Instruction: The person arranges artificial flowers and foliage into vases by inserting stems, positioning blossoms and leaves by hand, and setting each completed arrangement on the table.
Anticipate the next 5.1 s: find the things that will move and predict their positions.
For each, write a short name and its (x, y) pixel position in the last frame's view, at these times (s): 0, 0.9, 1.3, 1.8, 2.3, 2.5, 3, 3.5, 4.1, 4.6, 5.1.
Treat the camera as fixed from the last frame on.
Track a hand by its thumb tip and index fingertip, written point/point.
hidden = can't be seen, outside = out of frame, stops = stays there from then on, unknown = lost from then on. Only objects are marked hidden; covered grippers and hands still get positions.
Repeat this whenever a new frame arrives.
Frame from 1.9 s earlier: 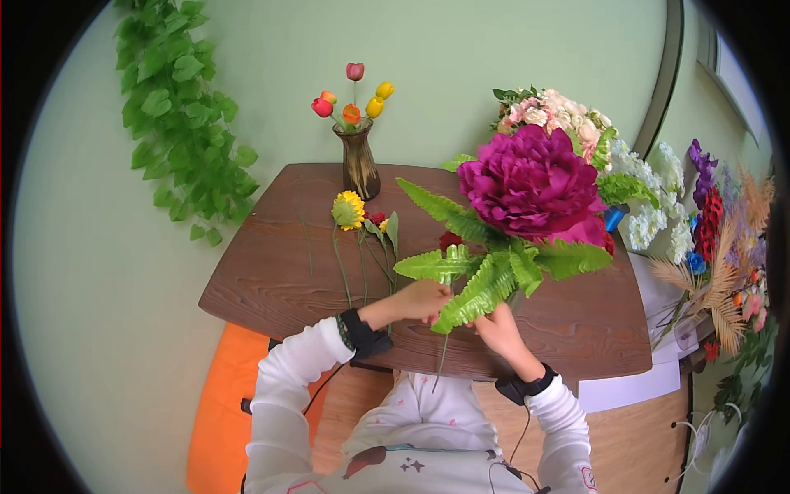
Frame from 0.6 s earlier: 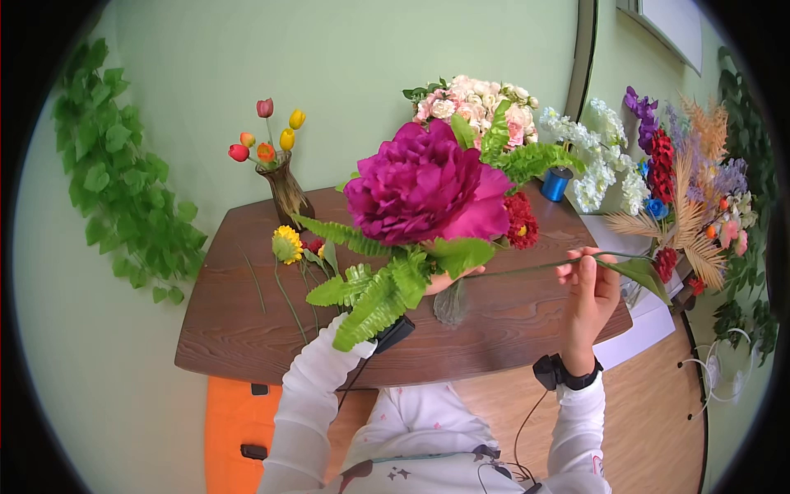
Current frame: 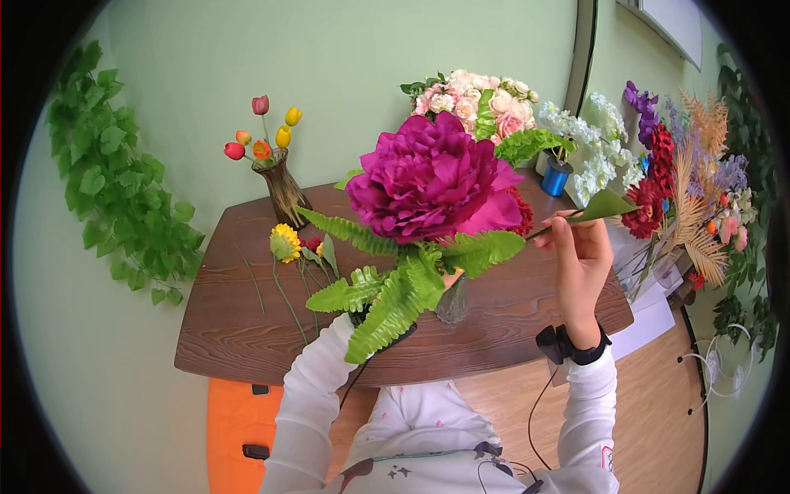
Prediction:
red artificial flower stem: (641, 207) (589, 228) (550, 237) (529, 199) hidden hidden hidden hidden hidden (421, 150) (421, 150)
yellow artificial flower stem: hidden hidden hidden hidden hidden hidden (316, 251) (311, 208) (400, 250) (498, 296) (607, 237)
left hand: (482, 256)/(474, 259) (454, 272)/(455, 257) (450, 281)/(454, 262) (463, 289)/(474, 267) (421, 298)/(437, 268) (383, 291)/(384, 267) (345, 285)/(331, 282) (340, 253)/(343, 261) (418, 331)/(424, 327) (447, 293)/(443, 283) (430, 253)/(426, 244)
right hand: (559, 221)/(562, 216) (521, 234)/(524, 227) (488, 255)/(488, 255) (483, 245)/(486, 246) (490, 268)/(489, 258) (501, 274)/(500, 269) (480, 287)/(480, 281) (452, 308)/(449, 303) (429, 322)/(428, 318) (480, 330)/(479, 333) (553, 268)/(538, 260)

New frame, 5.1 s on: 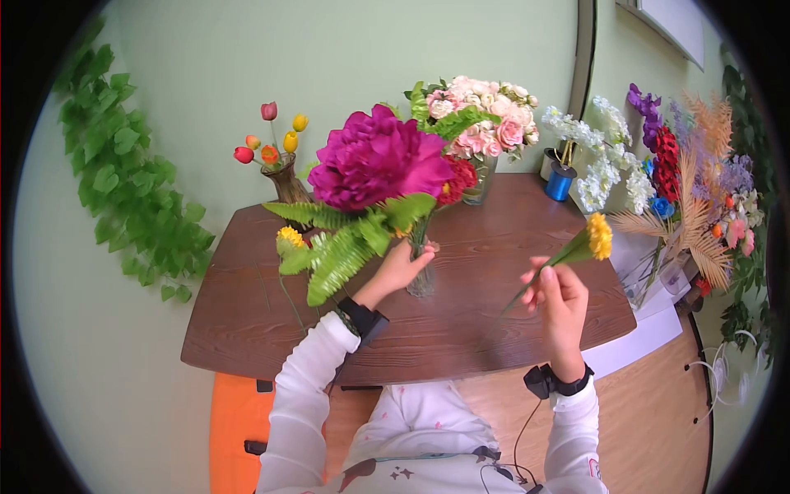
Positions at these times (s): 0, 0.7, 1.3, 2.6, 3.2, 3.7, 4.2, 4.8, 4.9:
yellow artificial flower stem: (597, 236) (548, 158) (520, 165) (457, 163) (437, 172) stops
red artificial flower stem with leaf: (314, 246) (314, 246) (314, 246) (314, 246) (314, 246) (309, 242) (324, 230) (239, 230) (222, 230)
left hand: (430, 256)/(427, 246) (401, 227)/(395, 207) (397, 225)/(397, 206) (392, 217)/(388, 228) (391, 218)/(385, 227) (339, 258)/(330, 261) (336, 250)/(327, 253) (276, 227)/(279, 223) (262, 221)/(266, 214)
right hand: (545, 268)/(531, 261) (485, 165)/(478, 158) (463, 171)/(459, 163) (411, 199)/(409, 206) (399, 207)/(408, 209) (394, 229)/(410, 236) (394, 226)/(407, 205) (392, 234)/(395, 215) (393, 234)/(396, 217)

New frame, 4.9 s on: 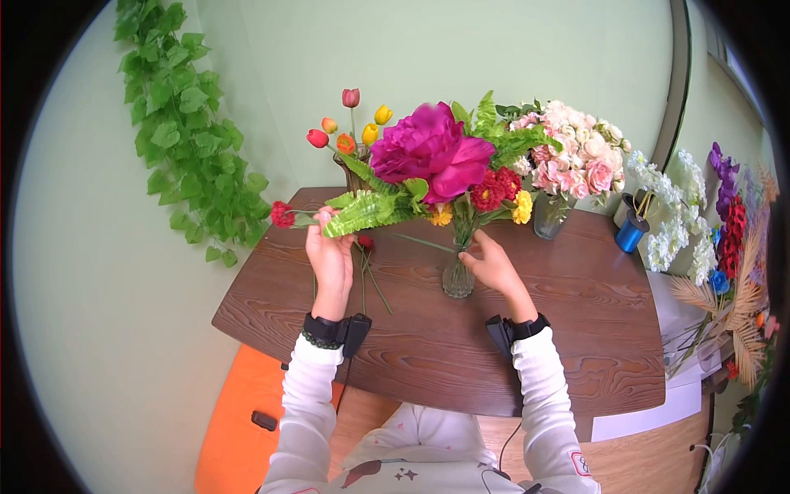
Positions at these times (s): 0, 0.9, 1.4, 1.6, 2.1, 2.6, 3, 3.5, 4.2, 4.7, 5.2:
red artificial flower stem with leaf: (281, 215) (266, 236) (317, 291) (331, 280) (350, 243) (379, 231) (381, 234) (387, 238) (409, 209) (417, 207) (417, 207)
left hand: (326, 216)/(332, 208) (317, 232)/(324, 222) (387, 262)/(388, 246) (392, 250)/(393, 237) (407, 228)/(409, 216) (414, 209)/(413, 197) (419, 210)/(417, 201) (429, 223)/(429, 218) (443, 221)/(436, 217) (423, 246)/(418, 235) (366, 270)/(352, 260)

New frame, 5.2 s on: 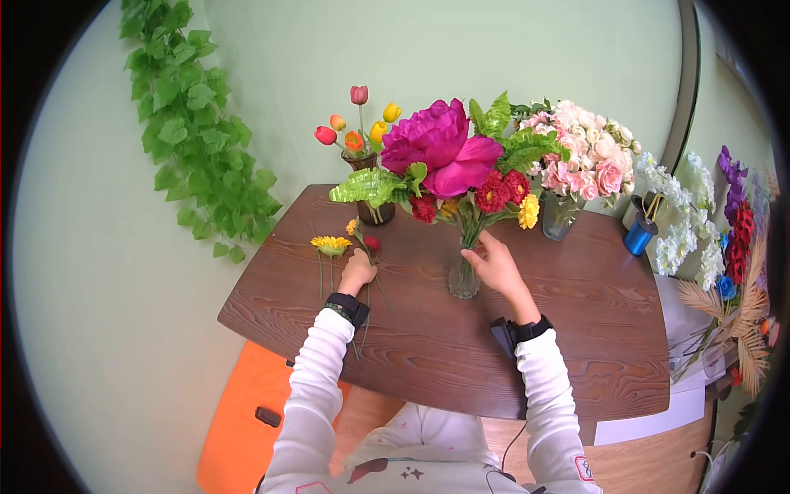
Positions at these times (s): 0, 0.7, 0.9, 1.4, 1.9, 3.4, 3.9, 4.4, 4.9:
red artificial flower stem: (372, 243) (396, 216) (386, 227) (276, 211) (308, 182) (344, 230) (378, 235) (389, 224) (393, 212)
left hand: (373, 268)/(360, 258) (397, 251)/(404, 260) (401, 262)/(411, 269) (359, 226)/(370, 215) (380, 197)/(388, 189) (413, 211)/(423, 207) (429, 221)/(436, 217) (439, 225)/(447, 224) (444, 223)/(450, 224)

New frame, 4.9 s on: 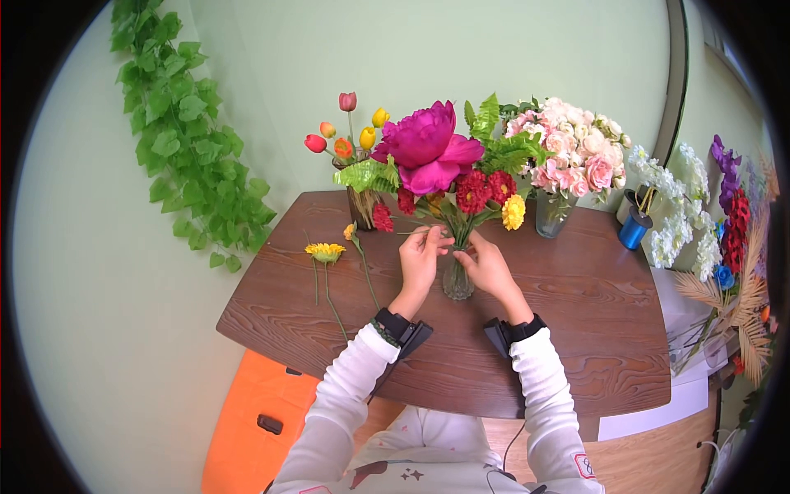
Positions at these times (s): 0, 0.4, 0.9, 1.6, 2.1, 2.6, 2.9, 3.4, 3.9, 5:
red artificial flower stem: (383, 217) (395, 199) (398, 201) (406, 211) stops
orange-yellow artificial flower stem: (349, 231) (349, 231) (349, 231) (349, 231) (332, 199) (412, 272) (460, 244) (649, 215) (605, 205) (581, 191)
left hand: (434, 226)/(441, 227) (439, 221)/(444, 232) (434, 228)/(440, 231) (368, 266)/(355, 261) (373, 244)/(375, 247) (433, 282)/(429, 273) (445, 273)/(445, 266) (461, 252)/(457, 228) (465, 257)/(464, 234) (465, 241)/(467, 241)
right hand: (457, 255)/(460, 231) (458, 255)/(459, 233) (455, 255)/(458, 236) (456, 255)/(459, 239) (455, 254)/(464, 234) (444, 283)/(445, 273) (467, 266)/(462, 255) (562, 214)/(555, 207) (533, 212)/(531, 208) (518, 212)/(512, 218)

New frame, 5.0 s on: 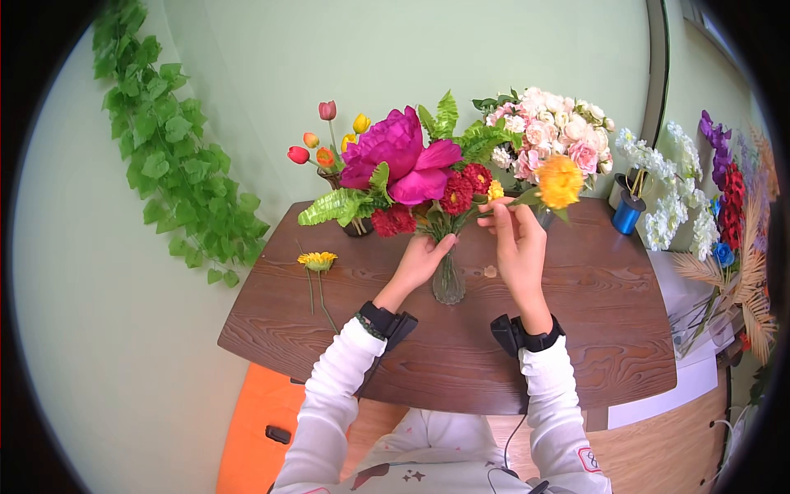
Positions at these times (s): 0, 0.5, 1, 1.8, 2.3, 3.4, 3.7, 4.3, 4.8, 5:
orange-yellow artificial flower stem: (559, 180) (580, 150) (568, 132) (551, 128) hidden (505, 182) (504, 179) (502, 200) stops
left hand: (451, 240)/(454, 240) (453, 236)/(463, 242) (457, 241)/(469, 235) (454, 242)/(461, 233) (456, 244)/(458, 232) (456, 243)/(458, 236) (455, 242)/(458, 236) (457, 244)/(460, 240) (447, 233)/(439, 219) (444, 231)/(436, 220)
right hand: (498, 207)/(493, 214) (516, 197)/(506, 203) (497, 208)/(490, 206) (485, 212)/(486, 215) (463, 234)/(467, 239) (464, 240)/(466, 248) (468, 231)/(470, 234) (477, 250)/(469, 240) (492, 222)/(494, 195) (508, 209)/(514, 176)

